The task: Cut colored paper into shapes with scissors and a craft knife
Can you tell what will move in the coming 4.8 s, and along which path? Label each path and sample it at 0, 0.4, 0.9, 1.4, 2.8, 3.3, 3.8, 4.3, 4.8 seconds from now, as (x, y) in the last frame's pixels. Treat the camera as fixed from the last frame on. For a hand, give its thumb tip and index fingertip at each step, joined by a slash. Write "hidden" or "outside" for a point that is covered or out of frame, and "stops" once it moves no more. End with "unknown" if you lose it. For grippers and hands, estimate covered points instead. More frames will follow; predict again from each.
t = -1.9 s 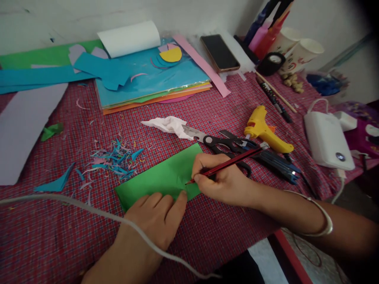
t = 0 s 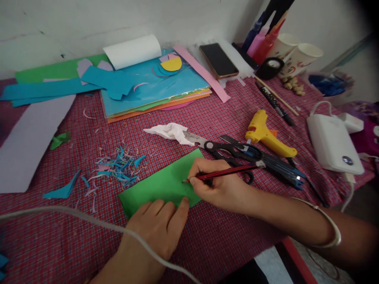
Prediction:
red and black pencil: (224, 172) (224, 174) (222, 177) (225, 174) (226, 171) (226, 170) (231, 165) (228, 182) (227, 183)
left hand: (171, 219)/(186, 203) (171, 218)/(186, 204) (176, 217)/(186, 203) (175, 216)/(187, 204) (177, 217)/(187, 203) (169, 209)/(177, 200) (156, 195)/(163, 183) (158, 203)/(167, 182) (163, 209)/(180, 202)
right hand: (195, 180)/(195, 186) (196, 185)/(197, 190) (194, 185)/(194, 191) (198, 187)/(199, 193) (197, 187)/(199, 194) (201, 188)/(204, 195) (196, 176)/(195, 180) (194, 177)/(188, 180) (194, 178)/(185, 178)

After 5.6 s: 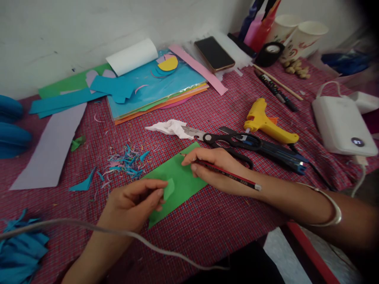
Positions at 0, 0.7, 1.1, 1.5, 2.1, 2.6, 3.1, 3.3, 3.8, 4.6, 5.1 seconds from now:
red and black pencil: (221, 171) (215, 141) (213, 149) (209, 149) (208, 154) (206, 157) (205, 157) (203, 156) (200, 158) (202, 158) (203, 158)
small green paper leaf: (169, 189) (175, 197) hidden hidden hidden hidden hidden hidden hidden hidden hidden
left hand: (164, 190)/(168, 185) (184, 212)/(186, 192) (194, 222)/(193, 194) (189, 213)/(191, 187) (187, 211)/(187, 190) (188, 209)/(188, 190) (186, 207)/(187, 192) stops
right hand: (194, 167)/(184, 168) (190, 166)/(186, 170) (188, 171)/(185, 174) (192, 172)/(193, 176) (191, 179)/(195, 181) (190, 179)/(192, 182) (187, 177)/(189, 181) (184, 177)/(186, 180) (179, 175)/(180, 178) (184, 176)/(183, 177) (187, 176)/(186, 178)

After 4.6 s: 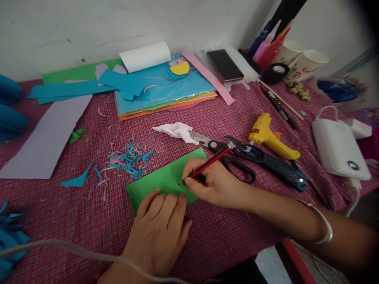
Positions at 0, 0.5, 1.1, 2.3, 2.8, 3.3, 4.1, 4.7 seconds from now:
right hand: (187, 181)/(186, 182) (190, 182)/(189, 183) (195, 183)/(193, 185) (196, 184)/(195, 187) (195, 185)/(195, 187) (193, 185)/(191, 187) (191, 182)/(189, 184) (189, 181)/(187, 183)

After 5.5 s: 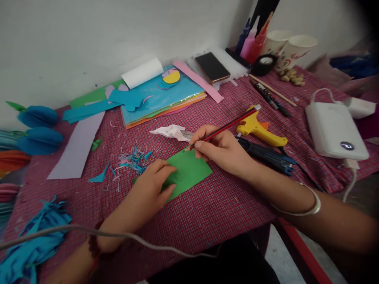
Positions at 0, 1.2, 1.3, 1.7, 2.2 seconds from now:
red and black pencil: (222, 129) (223, 130) (224, 129) (222, 130) (230, 132)
small green paper leaf: hidden (180, 177) (183, 177) (184, 177) (184, 168)
left hand: (172, 182)/(178, 172) (176, 181)/(180, 176) (176, 182)/(183, 175) (183, 176)/(183, 174) (182, 180)/(187, 173)
right hand: (194, 145)/(192, 147) (214, 129)/(206, 126) (214, 129)/(206, 126) (216, 128)/(206, 124) (215, 129)/(209, 127)

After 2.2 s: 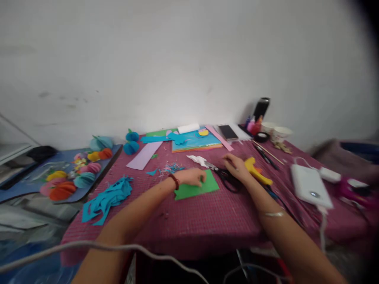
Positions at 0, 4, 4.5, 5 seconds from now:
small green paper leaf: (202, 179) (151, 164) (152, 163) (151, 160)
left hand: (199, 186)/(203, 184) (146, 156)/(148, 158) (150, 166)/(152, 164) (150, 162)/(151, 163)

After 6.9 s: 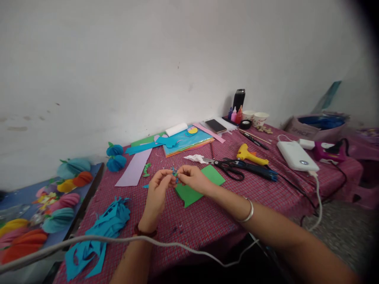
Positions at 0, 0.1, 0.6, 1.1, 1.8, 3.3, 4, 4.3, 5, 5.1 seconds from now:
green paper rectangle: (200, 185) (200, 185) (200, 185) (200, 185) (200, 185) (204, 186) (203, 153) (214, 146) (218, 143) (216, 149)
left hand: (172, 176)/(172, 174) (175, 177)/(174, 175) (177, 181)/(179, 185) (176, 181)/(177, 185) (131, 172)/(131, 174) (196, 195)/(197, 176) (198, 159)/(199, 160) (219, 170)/(212, 165) (215, 168)/(213, 174) (211, 168)/(208, 171)
right hand: (177, 177)/(178, 179) (178, 177)/(179, 180) (181, 180)/(179, 182) (181, 179)/(182, 183) (183, 173)/(186, 175) (208, 168)/(206, 169) (216, 160)/(206, 159) (217, 156)/(210, 156) (220, 150)/(214, 150) (219, 157)/(213, 157)

